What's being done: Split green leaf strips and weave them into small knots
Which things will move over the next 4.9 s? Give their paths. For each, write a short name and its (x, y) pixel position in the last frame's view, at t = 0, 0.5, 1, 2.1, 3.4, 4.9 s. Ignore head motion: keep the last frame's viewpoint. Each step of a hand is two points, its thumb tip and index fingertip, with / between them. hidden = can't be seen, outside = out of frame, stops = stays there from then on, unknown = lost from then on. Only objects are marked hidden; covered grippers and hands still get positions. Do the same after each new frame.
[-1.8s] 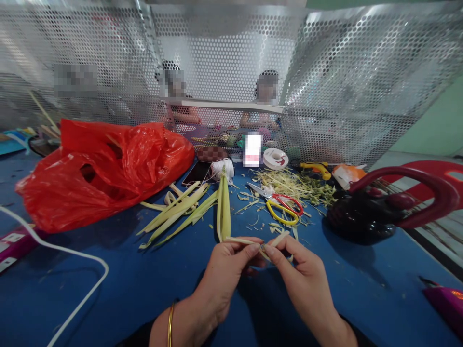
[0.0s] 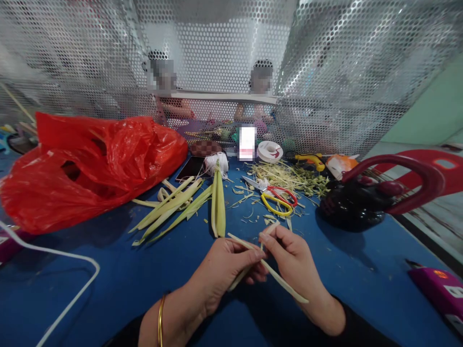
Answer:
knotted pale green leaf strips: (261, 254) (260, 264) (260, 268) (251, 240) (250, 244) (249, 238)
left hand: (269, 250)/(270, 261) (262, 271)/(266, 276) (259, 276)/(266, 282) (252, 234)/(252, 237) (257, 235)/(251, 243) (254, 228)/(259, 236)
right hand: (261, 233)/(264, 248) (250, 250)/(251, 253) (254, 249)/(254, 259) (259, 243)/(258, 256) (254, 246)/(254, 252) (262, 232)/(258, 235)

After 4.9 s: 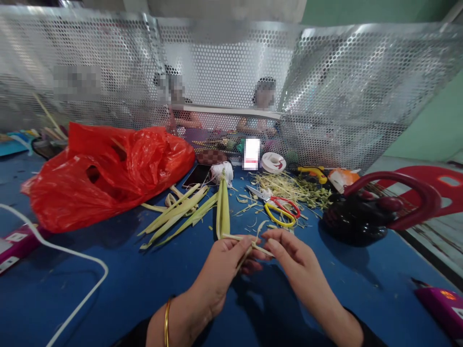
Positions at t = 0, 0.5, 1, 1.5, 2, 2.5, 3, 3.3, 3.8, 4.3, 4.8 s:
knotted pale green leaf strips: (254, 245) (250, 245) (255, 243) (256, 247) (251, 242) (251, 239) (264, 251) (264, 248) (255, 236) (253, 239) (250, 237)
left hand: (259, 235)/(263, 244) (255, 237)/(255, 242) (260, 239)/(258, 238) (263, 250)/(258, 245) (257, 239)/(254, 237) (250, 229)/(255, 234) (274, 252)/(271, 254) (276, 251)/(270, 255) (258, 232)/(258, 234) (260, 237)/(254, 241) (257, 234)/(253, 238)
right hand: (266, 240)/(262, 242) (263, 248)/(264, 262) (255, 265)/(242, 261) (253, 281)/(236, 278) (263, 248)/(261, 245) (268, 243)/(264, 250) (263, 242)/(261, 248) (266, 240)/(264, 252) (257, 239)/(251, 237) (256, 241)/(254, 249) (257, 239)/(253, 242)

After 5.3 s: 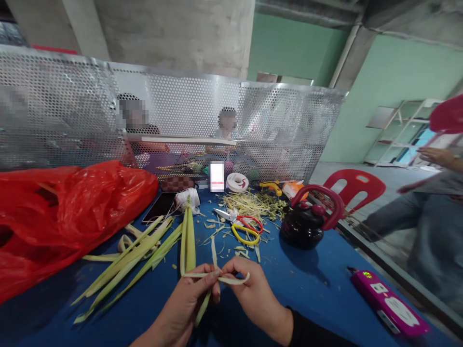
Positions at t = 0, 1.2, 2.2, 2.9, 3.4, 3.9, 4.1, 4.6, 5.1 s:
knotted pale green leaf strips: (217, 278) (219, 277) (214, 272) (221, 275) (228, 292) (219, 269) (222, 270) (221, 279) (231, 275)
left hand: (223, 268)/(216, 286) (226, 277)/(224, 274) (219, 269)/(214, 263) (221, 273)/(225, 271) (235, 289)/(231, 294) (205, 252)/(222, 263) (204, 253)/(225, 265) (224, 274)/(221, 275) (213, 259)/(232, 273)
right hand: (223, 272)/(222, 285) (226, 271)/(224, 278) (223, 287)/(214, 298) (232, 261)/(228, 265) (228, 272)/(234, 286) (233, 263)/(231, 263) (232, 266)/(230, 274) (230, 273)/(229, 287) (237, 261)/(234, 268)

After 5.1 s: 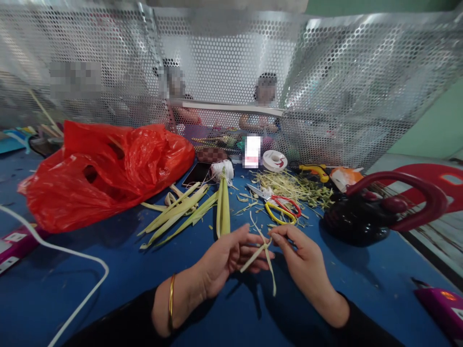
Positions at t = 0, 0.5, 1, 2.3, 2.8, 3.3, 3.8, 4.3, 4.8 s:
knotted pale green leaf strips: (265, 245) (258, 248) (256, 247) (254, 250) (257, 246) (255, 244) (260, 247) (261, 249) (254, 240)
left hand: (251, 226)/(268, 244) (262, 246)/(261, 245) (259, 243)/(257, 244) (264, 243)/(265, 249) (262, 244)/(266, 243) (262, 241)/(262, 239) (265, 247)/(266, 245) (264, 245)/(266, 243) (258, 240)/(257, 237)
right hand: (273, 234)/(270, 240) (267, 241)/(262, 247) (270, 241)/(265, 249) (265, 258)/(255, 261) (265, 254)/(255, 256) (261, 257)/(250, 254) (258, 259)/(251, 263) (266, 245)/(268, 251) (268, 247)/(258, 237)

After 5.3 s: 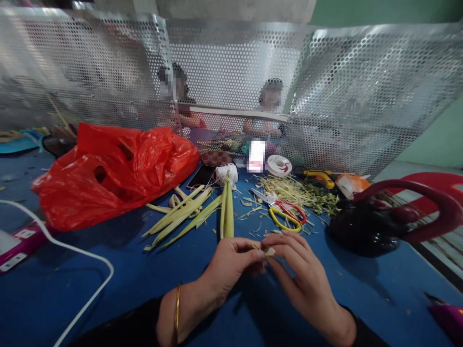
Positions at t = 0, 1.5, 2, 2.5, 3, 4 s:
knotted pale green leaf strips: (265, 253) (254, 240) (262, 250) (261, 249) (263, 256) (263, 252)
left hand: (270, 252)/(270, 252) (261, 239)/(261, 236) (271, 252)/(273, 255) (267, 247)/(266, 248) (272, 253)/(269, 250) (265, 252)/(264, 253)
right hand: (272, 257)/(266, 260) (269, 249)/(264, 255) (266, 246)/(272, 254) (267, 250)/(269, 251) (272, 248)/(271, 247) (268, 252)/(270, 261)

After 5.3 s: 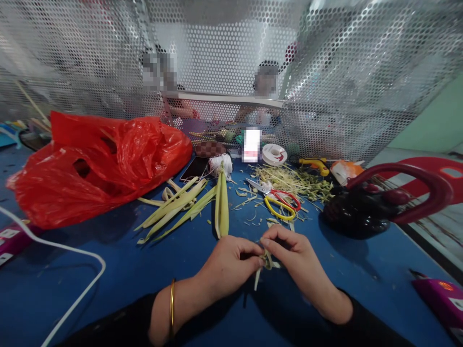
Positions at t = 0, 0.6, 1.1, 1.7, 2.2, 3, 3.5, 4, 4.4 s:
knotted pale green leaf strips: (266, 260) (269, 266) (269, 262) (267, 263) (259, 246) (251, 230) (253, 234) (250, 231) (250, 231)
left hand: (262, 262)/(270, 272) (267, 270)/(273, 279) (278, 268)/(275, 271) (277, 273)/(272, 271) (268, 252)/(264, 254) (257, 232)/(256, 236) (262, 240)/(260, 241) (257, 232)/(253, 230) (257, 232)/(251, 228)
right hand: (262, 239)/(264, 250) (265, 233)/(267, 243) (273, 229)/(272, 239) (267, 229)/(264, 234) (268, 231)/(265, 235) (263, 255)/(252, 254) (263, 260)/(249, 252) (266, 273)/(247, 263) (262, 258)/(253, 252)

